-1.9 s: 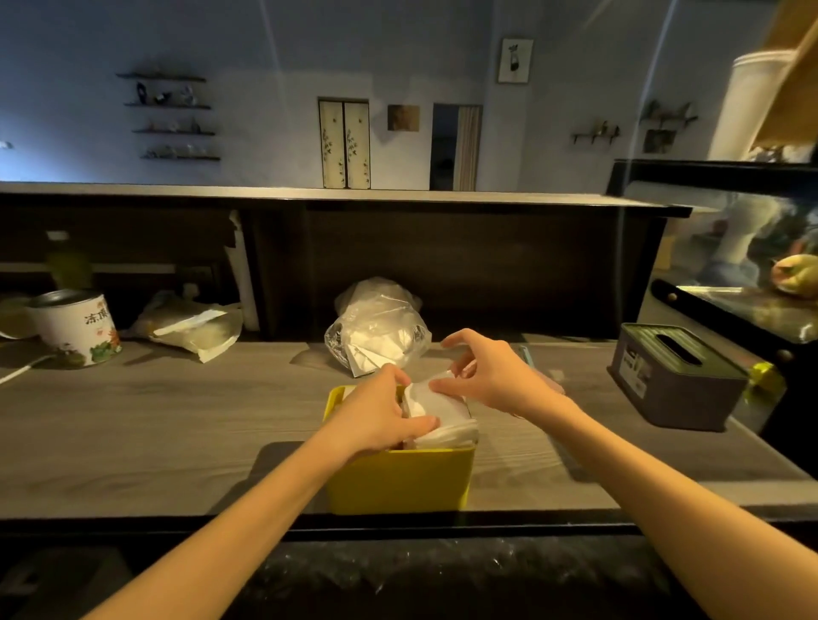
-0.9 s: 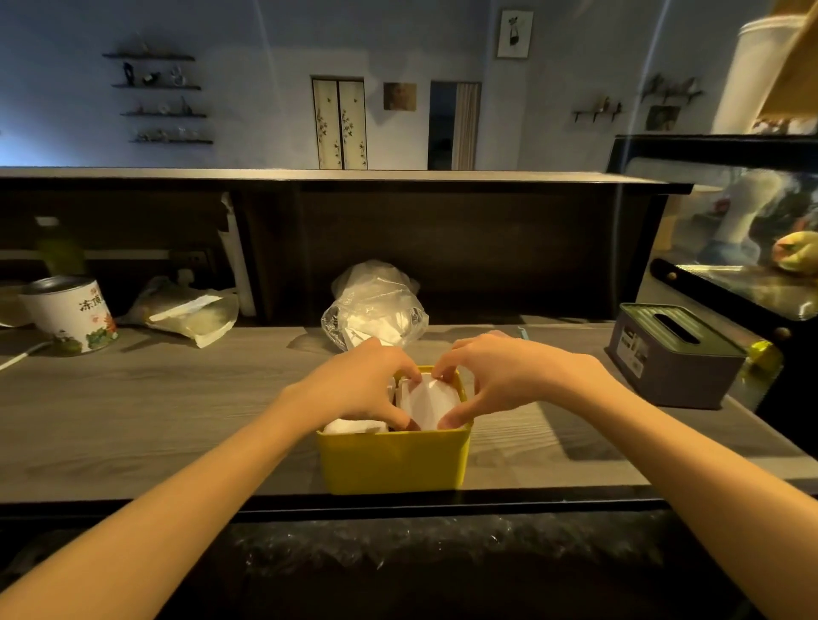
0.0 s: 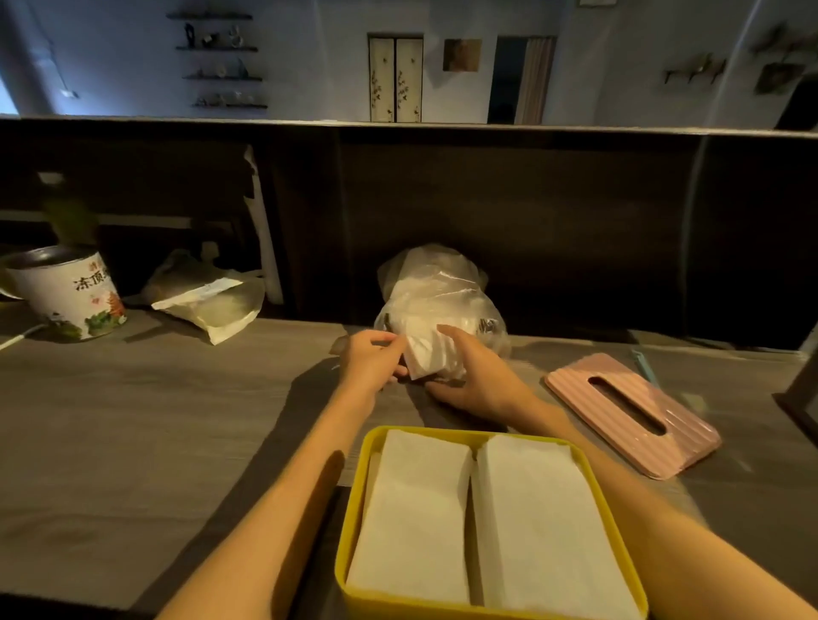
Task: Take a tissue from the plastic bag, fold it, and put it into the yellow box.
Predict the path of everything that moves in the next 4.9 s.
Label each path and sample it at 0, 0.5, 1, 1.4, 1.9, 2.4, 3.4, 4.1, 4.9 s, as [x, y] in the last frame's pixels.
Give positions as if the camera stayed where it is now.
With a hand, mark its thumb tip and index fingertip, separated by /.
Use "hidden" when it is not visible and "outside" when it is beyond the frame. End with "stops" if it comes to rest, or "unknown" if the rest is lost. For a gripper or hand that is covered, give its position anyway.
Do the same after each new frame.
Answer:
stack of white tissues: [428, 350] [453, 342] [478, 337] [469, 340] [459, 347] [474, 343] [454, 368] [456, 356] [459, 365]
clear plastic bag: [438, 304] [434, 301] [433, 293] [437, 283] stops
left hand: [402, 336]/[396, 335] [416, 340]/[421, 338] [396, 318]/[385, 320] [428, 296]/[441, 313] [440, 327]/[426, 311] [420, 322]/[419, 328] [440, 312]/[448, 335] [412, 311]/[434, 325] [422, 323]/[440, 338]
right hand: [425, 385]/[437, 326] [441, 345]/[436, 348] [494, 312]/[482, 314] [526, 288]/[459, 315] [478, 322]/[458, 336] [486, 309]/[476, 316] [456, 349]/[481, 318] [473, 344]/[470, 328] [467, 337]/[468, 324]

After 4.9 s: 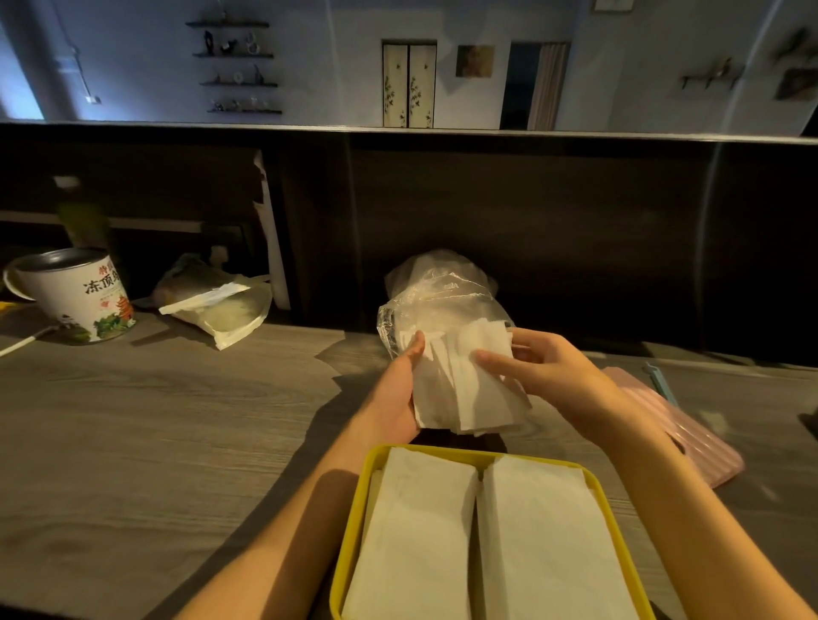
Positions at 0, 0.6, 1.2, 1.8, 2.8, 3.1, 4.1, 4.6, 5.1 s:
stack of white tissues: [467, 377] [462, 386] [459, 371] [450, 383] [452, 383] [452, 388] [447, 371] [450, 376] [446, 378]
left hand: [429, 332]/[448, 349] [439, 322]/[483, 354] [450, 371]/[439, 345] [427, 346]/[426, 339] [424, 353]/[428, 345] [425, 335]/[433, 343] [443, 381]/[437, 351] [403, 319]/[433, 341] [454, 353]/[439, 341]
right hand: [476, 349]/[477, 335] [478, 352]/[480, 341] [471, 377]/[475, 347] [463, 397]/[445, 344] [462, 412]/[463, 346] [465, 389]/[472, 347] [467, 384]/[467, 337] [450, 382]/[477, 321] [457, 398]/[468, 331]

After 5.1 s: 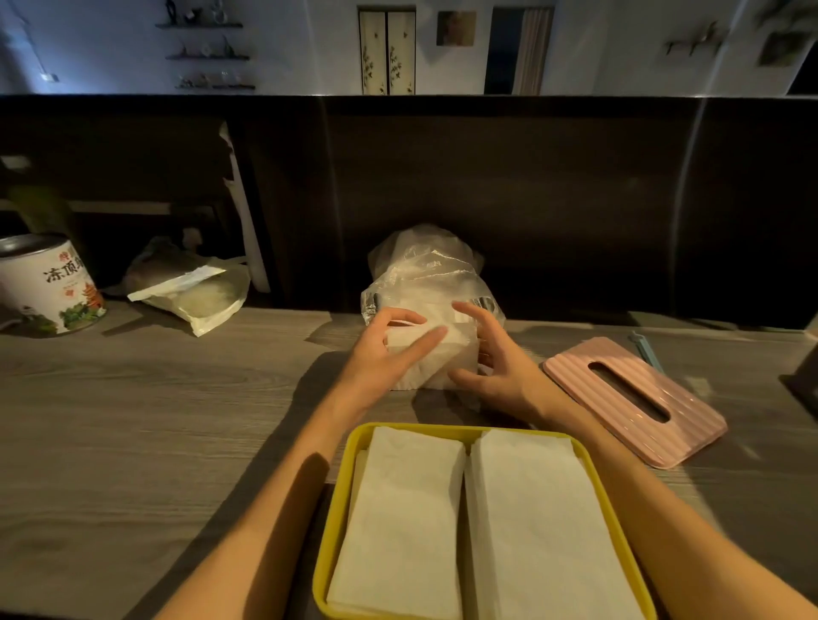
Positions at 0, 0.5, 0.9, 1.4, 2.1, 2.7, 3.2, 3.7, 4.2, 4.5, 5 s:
stack of white tissues: [432, 354] [422, 342] [419, 383] [419, 462] [415, 485] [408, 489] stops
left hand: [439, 328]/[424, 317] [408, 340]/[403, 312] [409, 389]/[390, 340] [400, 523]/[381, 423] [411, 558]/[424, 440] [401, 570]/[424, 445] [392, 574]/[441, 451] [399, 490]/[433, 410] [418, 348]/[422, 288] [415, 330]/[405, 270] [392, 325]/[384, 281]
right hand: [444, 374]/[454, 306] [446, 346]/[445, 330] [435, 329]/[437, 327] [422, 415]/[430, 386] [414, 456]/[455, 453] [499, 496]/[498, 437] outside/[490, 451] [527, 465]/[499, 414] [445, 328]/[436, 280] [444, 303]/[450, 274] [424, 327]/[403, 285]

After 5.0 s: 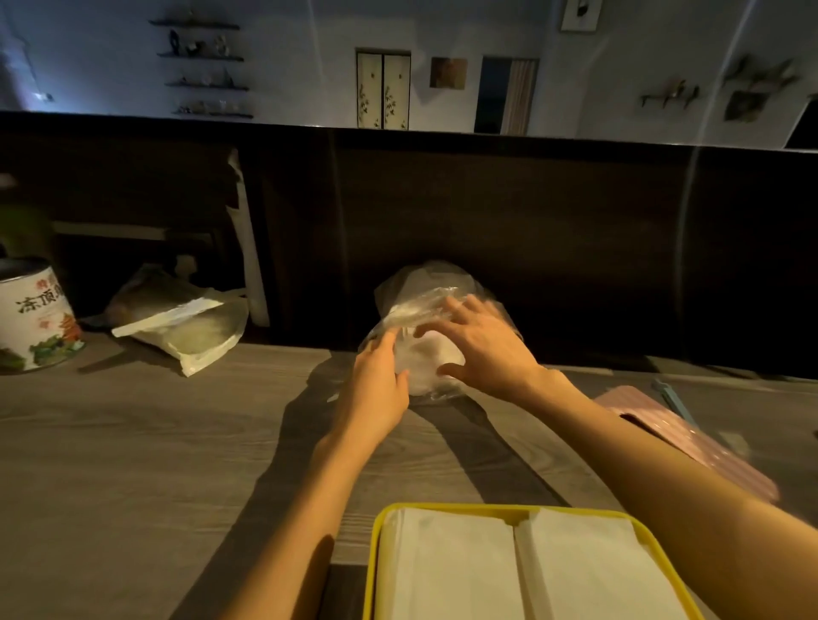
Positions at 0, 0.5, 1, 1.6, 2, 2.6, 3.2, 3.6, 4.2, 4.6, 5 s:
stack of white tissues: hidden [425, 350] [479, 358] [499, 382] [507, 374] [521, 394] [521, 393] [524, 408] [502, 412] [496, 411] [492, 420]
clear plastic bag: [432, 317] [433, 320] [453, 323] [489, 332] stops
left hand: [405, 368]/[397, 320] [387, 348]/[391, 319] [424, 330]/[437, 343] [428, 325]/[508, 351] [460, 345]/[516, 364] [478, 361]/[494, 353] [465, 380]/[475, 374] [459, 378]/[478, 373] [453, 360]/[490, 367] [470, 357]/[510, 375] [475, 352]/[518, 381]
right hand: [439, 370]/[417, 324] [437, 369]/[428, 354] [477, 380]/[477, 351] [517, 352]/[516, 331] [535, 341]/[538, 317] [515, 367]/[535, 344] [540, 360]/[529, 344] [528, 372]/[511, 363] [513, 376]/[519, 353] [516, 372]/[509, 349] [508, 376]/[507, 357]

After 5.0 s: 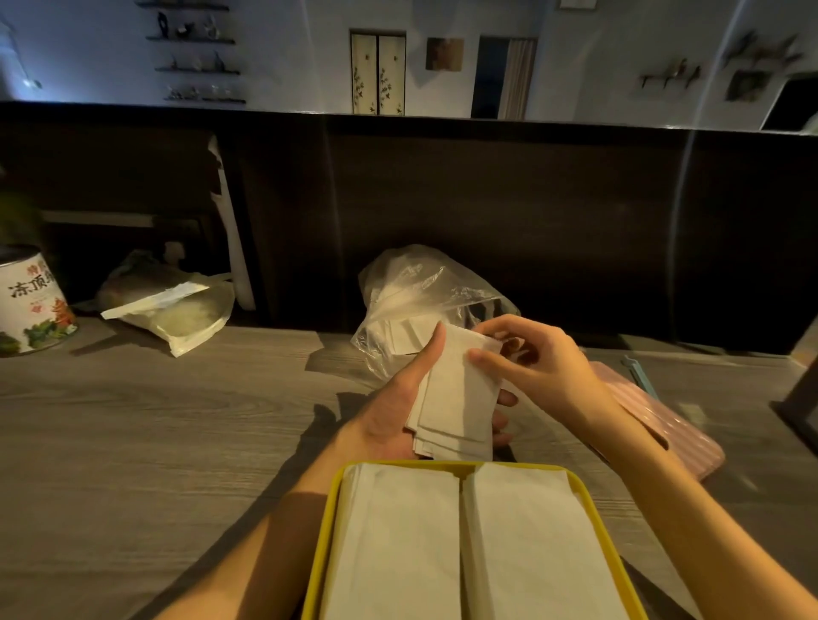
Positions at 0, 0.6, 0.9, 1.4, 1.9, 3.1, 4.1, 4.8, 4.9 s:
stack of white tissues: [458, 391] [452, 396] [447, 375] [447, 371] [447, 373] [435, 377] [478, 377] [532, 531] [535, 529]
left hand: [440, 328]/[484, 356] [428, 327]/[475, 354] [463, 377]/[443, 352] [454, 354]/[438, 344] [428, 341]/[429, 341] [410, 339]/[418, 346] [466, 366]/[457, 343] [553, 587]/[488, 473] [520, 561]/[466, 469]
right hand: [473, 350]/[473, 333] [459, 362]/[462, 338] [459, 367]/[464, 337] [453, 393]/[457, 326] [444, 388]/[464, 331] [438, 400]/[435, 339] [522, 351]/[502, 341] [524, 470]/[538, 404] [551, 491]/[562, 436]

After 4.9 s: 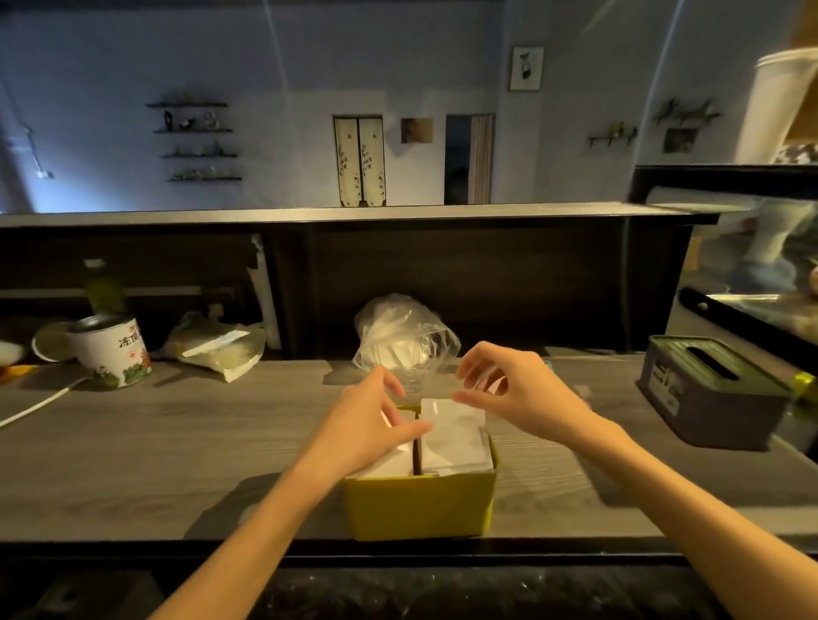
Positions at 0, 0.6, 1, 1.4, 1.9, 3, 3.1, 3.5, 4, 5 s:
stack of white tissues: hidden hidden hidden hidden hidden [377, 339] [378, 340] [409, 358] [426, 368] [414, 371]
clear plastic bag: [403, 336] [403, 336] [403, 336] [403, 336] [394, 335] [382, 330] [384, 330] [401, 323] stops
left hand: [434, 423]/[412, 392] [398, 469]/[410, 421] [398, 471]/[412, 422] [379, 376]/[385, 372] [373, 349]/[361, 317] [351, 344]/[330, 316] [353, 344]/[338, 319] [375, 330]/[388, 343] [396, 358]/[397, 347] [394, 355]/[394, 350]
right hand: [449, 398]/[454, 374] [458, 470]/[433, 411] [457, 465]/[423, 412] [440, 362]/[430, 354] [417, 326]/[405, 315] [391, 348]/[380, 338] [390, 348]/[384, 339] [405, 352]/[407, 339] [425, 357]/[430, 341] [419, 350]/[417, 350]

